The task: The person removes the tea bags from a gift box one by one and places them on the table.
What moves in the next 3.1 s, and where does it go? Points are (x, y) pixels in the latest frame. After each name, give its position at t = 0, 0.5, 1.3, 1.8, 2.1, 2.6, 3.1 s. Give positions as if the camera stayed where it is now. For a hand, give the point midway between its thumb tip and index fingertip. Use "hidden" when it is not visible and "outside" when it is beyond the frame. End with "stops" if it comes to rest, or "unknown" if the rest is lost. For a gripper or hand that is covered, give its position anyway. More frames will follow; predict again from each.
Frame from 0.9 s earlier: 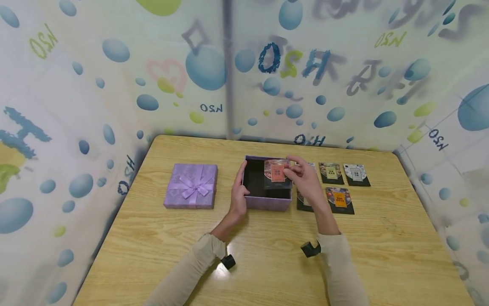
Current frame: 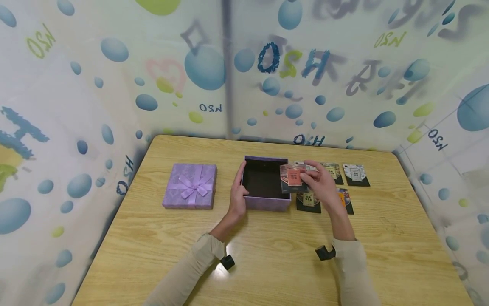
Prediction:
black tea bag with red label: (294, 178) (309, 180) (353, 185) (364, 192) (370, 196) (368, 201) (366, 202)
right hand: (299, 168) (315, 170) (356, 178) (365, 185) (374, 190) (375, 196) (373, 196)

